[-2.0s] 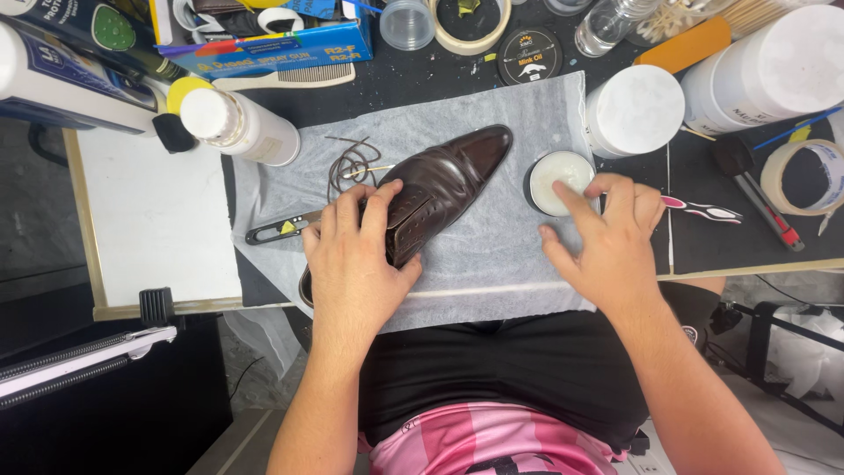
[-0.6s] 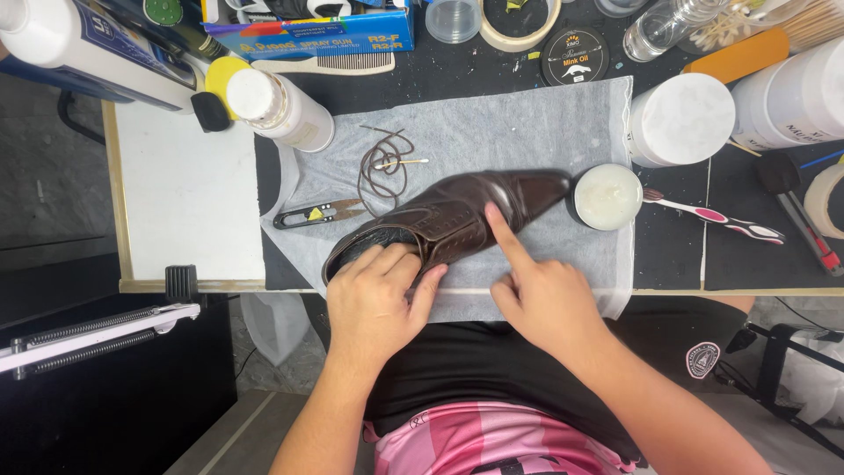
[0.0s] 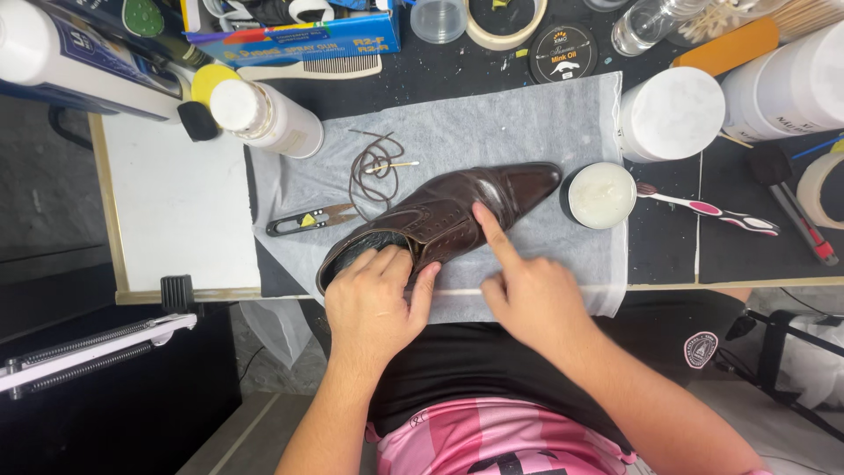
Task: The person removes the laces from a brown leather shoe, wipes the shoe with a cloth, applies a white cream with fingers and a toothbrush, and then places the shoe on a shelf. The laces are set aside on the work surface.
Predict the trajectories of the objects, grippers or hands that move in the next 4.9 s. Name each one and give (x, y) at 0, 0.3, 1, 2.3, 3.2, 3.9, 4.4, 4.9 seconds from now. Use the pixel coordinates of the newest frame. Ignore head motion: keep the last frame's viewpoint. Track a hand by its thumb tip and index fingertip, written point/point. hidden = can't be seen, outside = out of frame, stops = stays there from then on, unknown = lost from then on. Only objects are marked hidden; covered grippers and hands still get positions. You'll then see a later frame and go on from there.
left hand: (435, 263)/(407, 274) (436, 265)/(406, 272) (449, 272)/(396, 198) (442, 260)/(398, 195) (428, 261)/(394, 182) (432, 258)/(401, 179) (431, 260)/(397, 178) (399, 243)/(389, 176)
right hand: (493, 282)/(484, 201) (492, 252)/(480, 164) (461, 269)/(448, 160) (582, 241)/(593, 205) (450, 268)/(452, 222) (444, 277)/(445, 226) (475, 256)/(480, 210) (493, 245)/(488, 210)

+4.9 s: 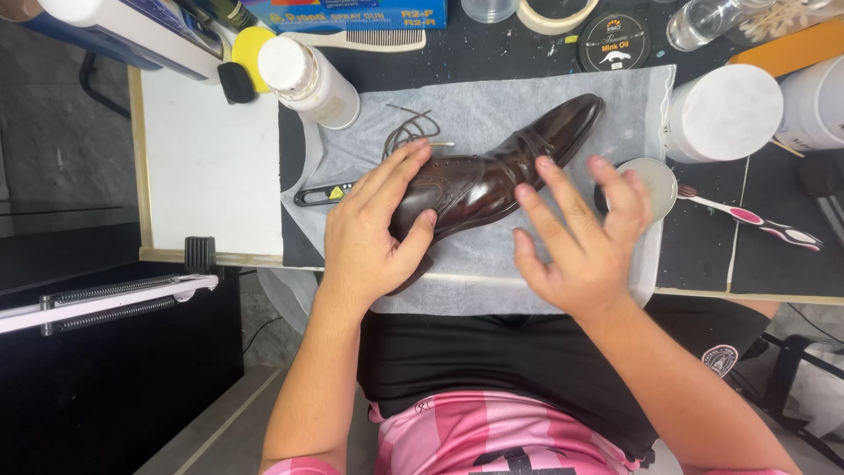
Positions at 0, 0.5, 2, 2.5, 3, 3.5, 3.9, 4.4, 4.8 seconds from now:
brown leather shoe: (475, 189) (477, 207) (495, 182) (488, 179) (489, 179) (488, 181) (484, 180) (463, 187) (460, 182)
left hand: (429, 220)/(426, 151) (430, 270)/(434, 164) (486, 263)/(451, 164) (486, 263)/(446, 168) (482, 266)/(445, 167) (484, 265)/(444, 167) (485, 262)/(446, 161) (448, 313)/(346, 238) (437, 274)/(349, 212)
right hand: (522, 231)/(522, 194) (492, 230)/(502, 180) (514, 268)/(516, 226) (477, 268)/(484, 202) (486, 245)/(514, 173) (484, 258)/(502, 189) (491, 278)/(491, 197) (506, 240)/(499, 161) (478, 279)/(467, 184)

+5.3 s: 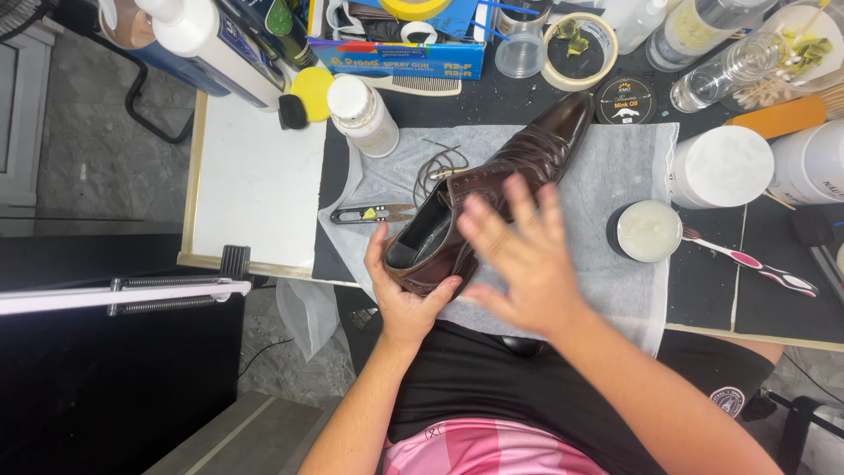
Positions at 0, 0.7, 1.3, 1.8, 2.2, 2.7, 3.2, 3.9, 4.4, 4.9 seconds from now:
brown leather shoe: (481, 195) (494, 200) (495, 204) (477, 186) (520, 192) (540, 194) (520, 190) (519, 187) (521, 186) (490, 197)
pink and white toothbrush: (749, 261) (749, 261) (749, 261) (745, 259) (739, 290) (704, 264) (577, 293) (580, 235) (579, 224) (706, 267)
left hand: (459, 282)/(382, 228) (473, 283)/(415, 253) (460, 287)/(406, 262) (460, 263)/(407, 205) (496, 255)/(456, 197) (510, 263)/(509, 192) (512, 261)/(491, 186) (518, 266)/(472, 178) (522, 267)/(474, 178) (453, 244)/(449, 171)
right hand: (459, 291)/(464, 216) (468, 260)/(480, 220) (681, 256)/(683, 242) (751, 279)/(761, 263) (745, 300)/(748, 278) (709, 277)/(701, 261) (576, 303)/(576, 284) (581, 258)/(577, 247) (574, 240)/(575, 223) (705, 279)/(714, 261)

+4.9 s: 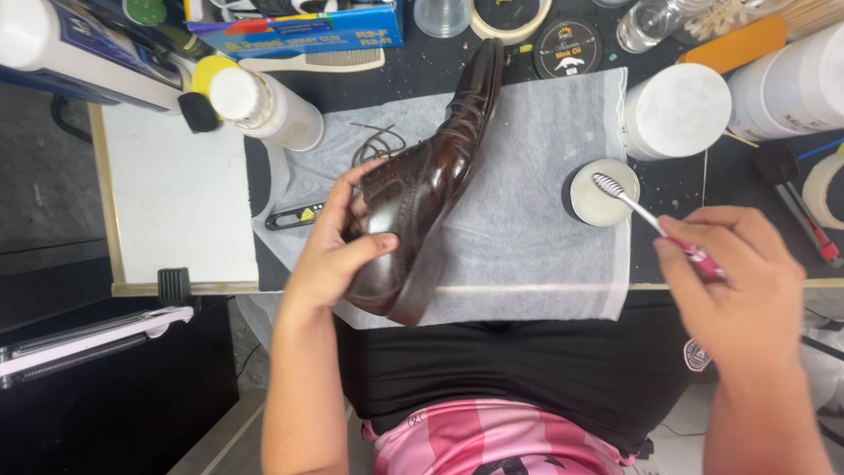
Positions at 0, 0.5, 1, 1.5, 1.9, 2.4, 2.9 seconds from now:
brown leather shoe: (429, 185) (456, 215) (460, 214) (461, 210) (461, 208) (453, 203) (449, 210)
pink and white toothbrush: (663, 230) (663, 241) (620, 216) (578, 241) (565, 248) (532, 261) (509, 222)
left hand: (394, 244)/(381, 161) (398, 274)/(415, 179) (406, 269)/(436, 198) (406, 272)/(434, 199) (407, 267)/(432, 194) (401, 261)/(424, 187) (399, 268)/(404, 188)
right hand: (663, 243)/(670, 223) (662, 256)/(663, 235) (623, 232)/(625, 208) (575, 261)/(577, 245) (560, 261)/(567, 260) (524, 275)/(529, 275) (528, 236)/(523, 230)

